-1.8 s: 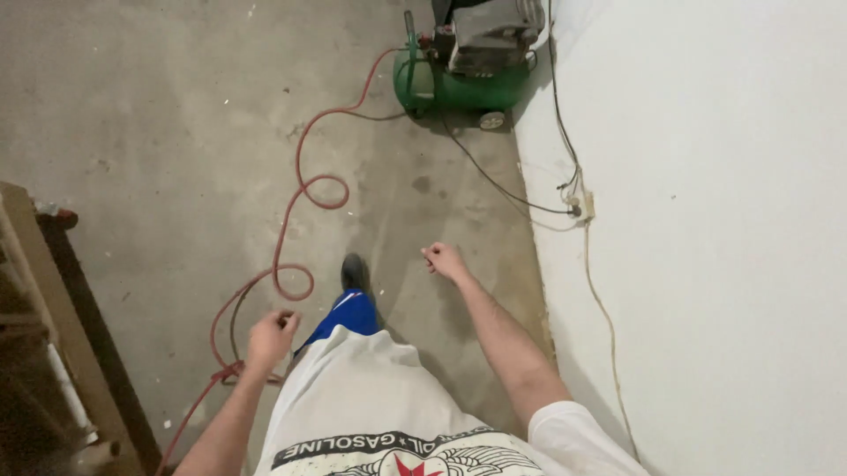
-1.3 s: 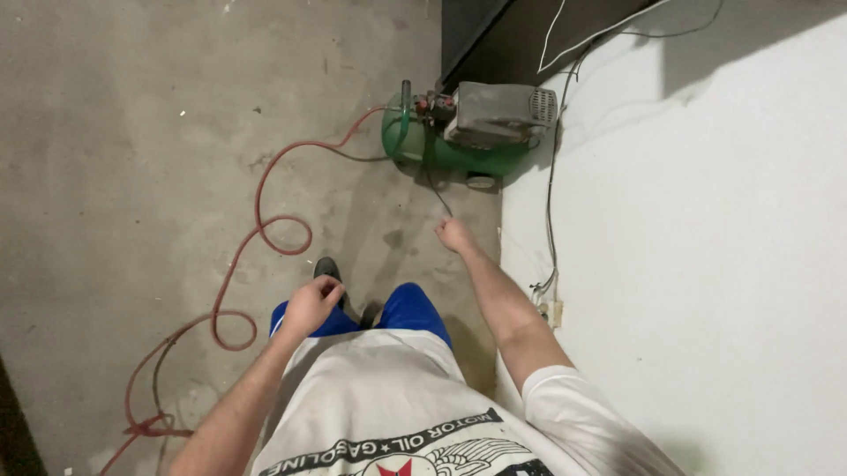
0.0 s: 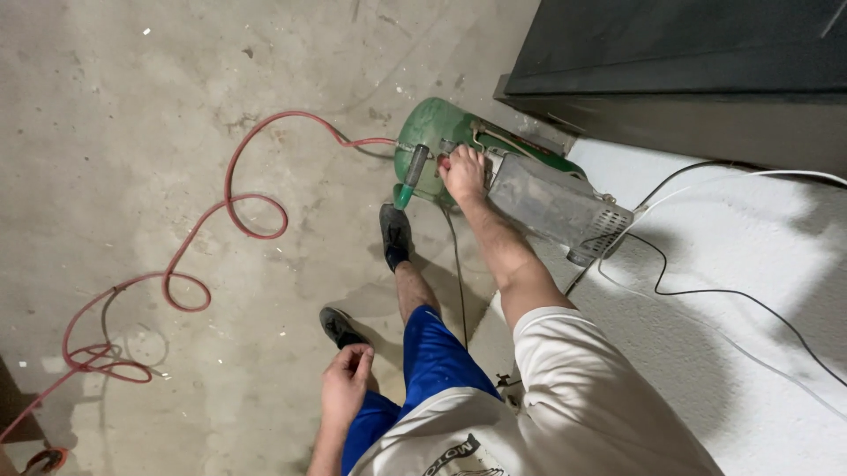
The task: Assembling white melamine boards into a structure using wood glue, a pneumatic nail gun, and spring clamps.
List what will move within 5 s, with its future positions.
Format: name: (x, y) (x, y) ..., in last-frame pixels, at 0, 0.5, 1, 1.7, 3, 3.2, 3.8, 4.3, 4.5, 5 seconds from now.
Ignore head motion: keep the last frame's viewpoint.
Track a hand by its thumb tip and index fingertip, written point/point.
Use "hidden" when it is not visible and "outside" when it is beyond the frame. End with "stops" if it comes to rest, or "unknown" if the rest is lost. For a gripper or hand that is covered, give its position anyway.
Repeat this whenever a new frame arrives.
left hand: (369, 352)/(370, 353) (372, 351)/(372, 351) (366, 357)/(368, 361) outside outside outside outside outside outside outside
right hand: (441, 167)/(451, 164) (443, 174)/(454, 158) (446, 164)/(454, 162) (282, 389)/(300, 387) outside outside outside outside outside outside

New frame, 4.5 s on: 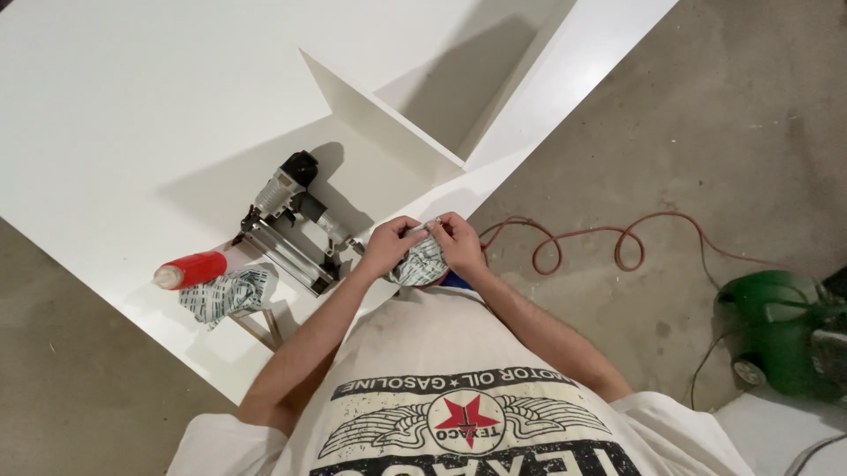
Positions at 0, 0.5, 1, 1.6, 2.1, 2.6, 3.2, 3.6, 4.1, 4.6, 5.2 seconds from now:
green-and-white patterned rag: (421, 258) (422, 239) (428, 227) (432, 220) (434, 221) (434, 222) (437, 214) (449, 210) (460, 206) (465, 214) (462, 250)
left hand: (426, 233)/(423, 225) (419, 200)/(413, 204) (421, 195)/(417, 202) (425, 182)/(424, 190) (430, 178)/(425, 185) (431, 183)/(425, 184) (434, 181)/(428, 179) (437, 179)/(433, 174) (447, 176)/(442, 172) (453, 195)/(453, 185) (444, 233)/(449, 219)
right hand: (431, 223)/(433, 224) (427, 209)/(431, 205) (433, 210)/(433, 204) (439, 206)/(438, 202) (442, 208)/(438, 203) (443, 205)/(441, 202) (450, 203)/(446, 199) (450, 202)/(444, 199) (454, 195)/(436, 190) (484, 183)/(440, 182) (466, 224)/(459, 211)

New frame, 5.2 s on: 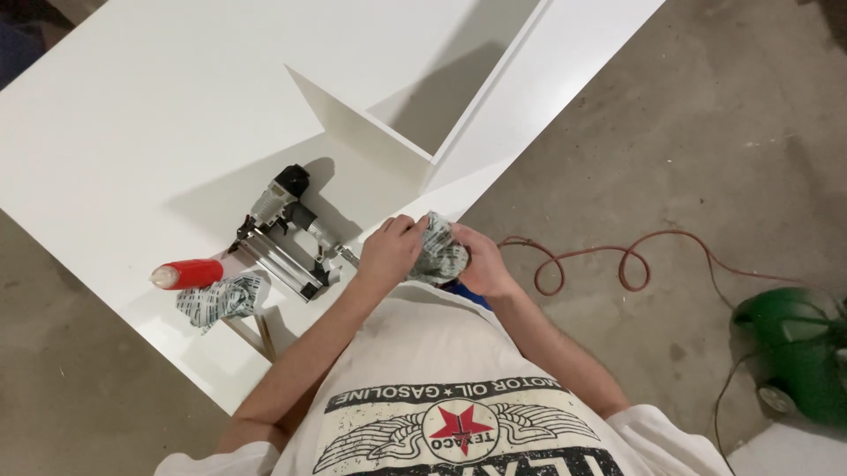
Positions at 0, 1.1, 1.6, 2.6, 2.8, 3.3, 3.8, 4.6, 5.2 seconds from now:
green-and-white patterned rag: (438, 250) (438, 223) (442, 221) (462, 191) (461, 189) (434, 248) (406, 228) (422, 184) (439, 169)
left hand: (420, 234)/(424, 222) (424, 194)/(416, 195) (426, 189)/(422, 188) (435, 180)/(427, 171) (438, 178)/(432, 165) (409, 237)/(412, 224) (399, 228)/(395, 223) (418, 193)/(409, 182) (435, 175)/(420, 162)
right hand: (437, 222)/(435, 213) (454, 194)/(441, 196) (454, 195)/(444, 196) (443, 207)/(438, 196) (440, 216)/(436, 202) (447, 233)/(451, 224) (482, 82)/(479, 88) (420, 76)/(439, 74) (421, 77)/(441, 72)

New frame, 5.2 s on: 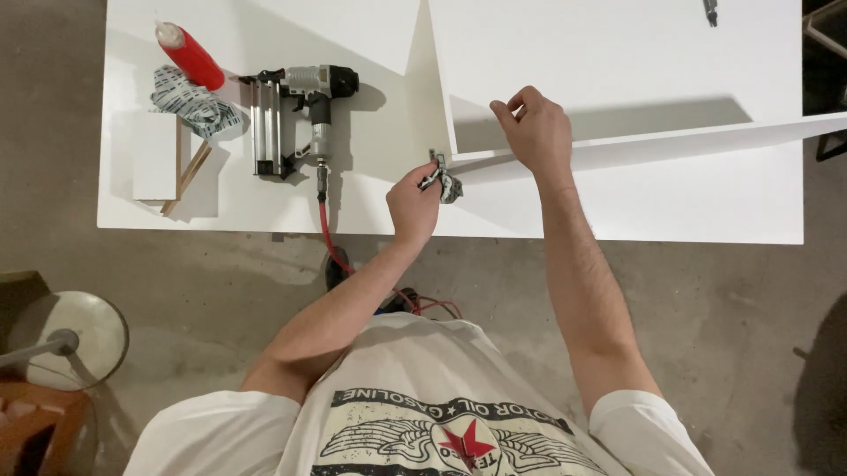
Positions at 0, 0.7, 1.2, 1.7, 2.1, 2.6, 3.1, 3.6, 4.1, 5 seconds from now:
green-and-white patterned rag: (443, 180) (367, 217) (398, 181) (408, 228) (373, 231) (394, 241) (403, 195) (418, 190) (434, 179) (445, 224)
left hand: (436, 180)/(436, 161) (357, 210)/(357, 198) (394, 183)/(404, 174) (409, 223)/(417, 219) (371, 226)/(370, 210) (385, 243)/(394, 229) (402, 194)/(405, 198) (415, 184)/(424, 192) (427, 172)/(426, 166) (450, 216)/(448, 193)
right hand: (497, 103)/(514, 117) (497, 166)/(501, 139) (501, 155)/(502, 146) (506, 144)/(507, 135) (497, 155)/(498, 145) (398, 255)/(404, 247) (551, 87)/(535, 94) (529, 90)/(523, 111) (527, 87)/(526, 107) (512, 201)/(494, 164)

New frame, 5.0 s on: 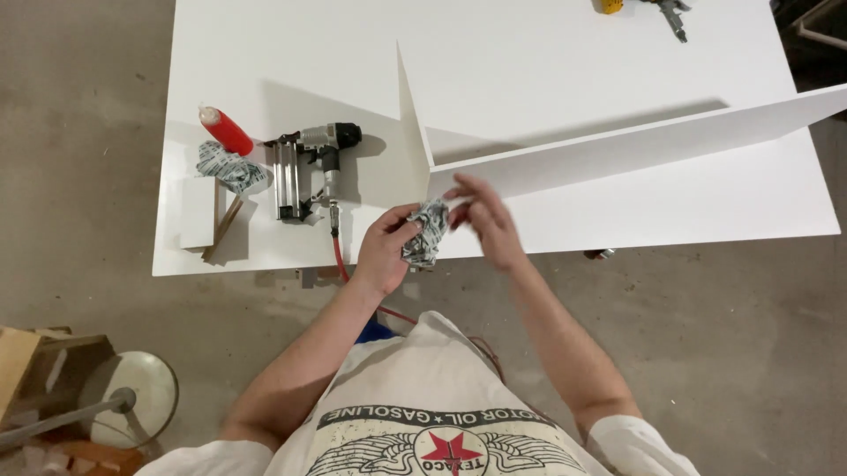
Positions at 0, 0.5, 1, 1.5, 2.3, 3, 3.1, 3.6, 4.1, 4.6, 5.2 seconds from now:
green-and-white patterned rag: (425, 234) (415, 272) (415, 216) (418, 217) (415, 214) (412, 211) (411, 207) (412, 192) (412, 178) (373, 161) (424, 230)
left hand: (427, 225)/(425, 207) (411, 266)/(417, 261) (407, 222)/(410, 220) (419, 222)/(420, 216) (409, 220)/(410, 214) (415, 214)/(414, 203) (416, 210)/(414, 199) (414, 196)/(414, 184) (414, 182)/(413, 170) (370, 154)/(373, 145) (420, 224)/(420, 218)
right hand: (477, 204)/(459, 176) (418, 284)/(418, 272) (425, 264)/(422, 250) (479, 199)/(473, 191) (516, 107)/(513, 103) (506, 106)/(506, 108) (505, 107)/(506, 110) (508, 118)/(509, 120) (508, 120)/(509, 123) (509, 121)/(508, 124) (503, 122)/(503, 129)

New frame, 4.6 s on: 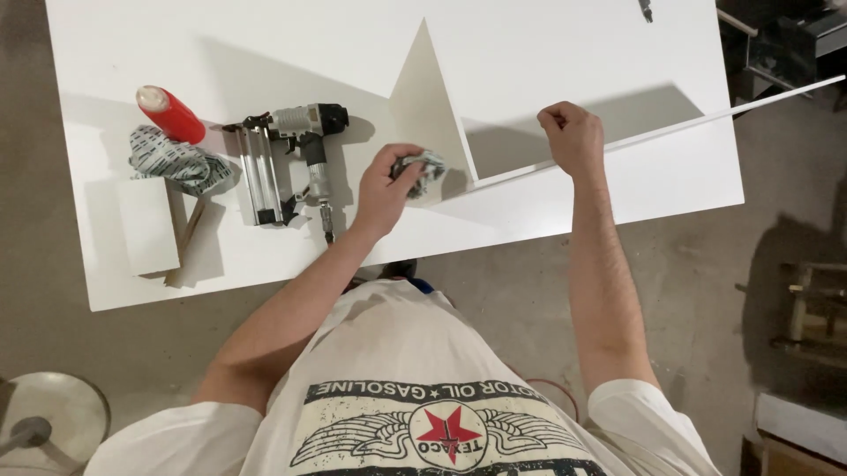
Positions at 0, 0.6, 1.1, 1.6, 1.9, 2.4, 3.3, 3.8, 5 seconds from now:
green-and-white patterned rag: (420, 172) (426, 220) (456, 204) (415, 215) (430, 218) (472, 200) (349, 286) (335, 309) (269, 287)
left hand: (417, 164)/(418, 153) (422, 213)/(420, 206) (456, 197)/(453, 185) (411, 211)/(408, 205) (427, 211)/(424, 205) (471, 196)/(469, 191) (342, 278)/(344, 274) (326, 300)/(328, 294) (265, 273)/(269, 269)
right hand: (545, 119)/(543, 120) (539, 120)/(538, 126) (538, 118)/(539, 124) (536, 121)/(539, 127) (535, 121)/(538, 129) (537, 121)/(541, 127) (442, 225)/(451, 188) (442, 213)/(454, 183) (449, 188)/(458, 202)

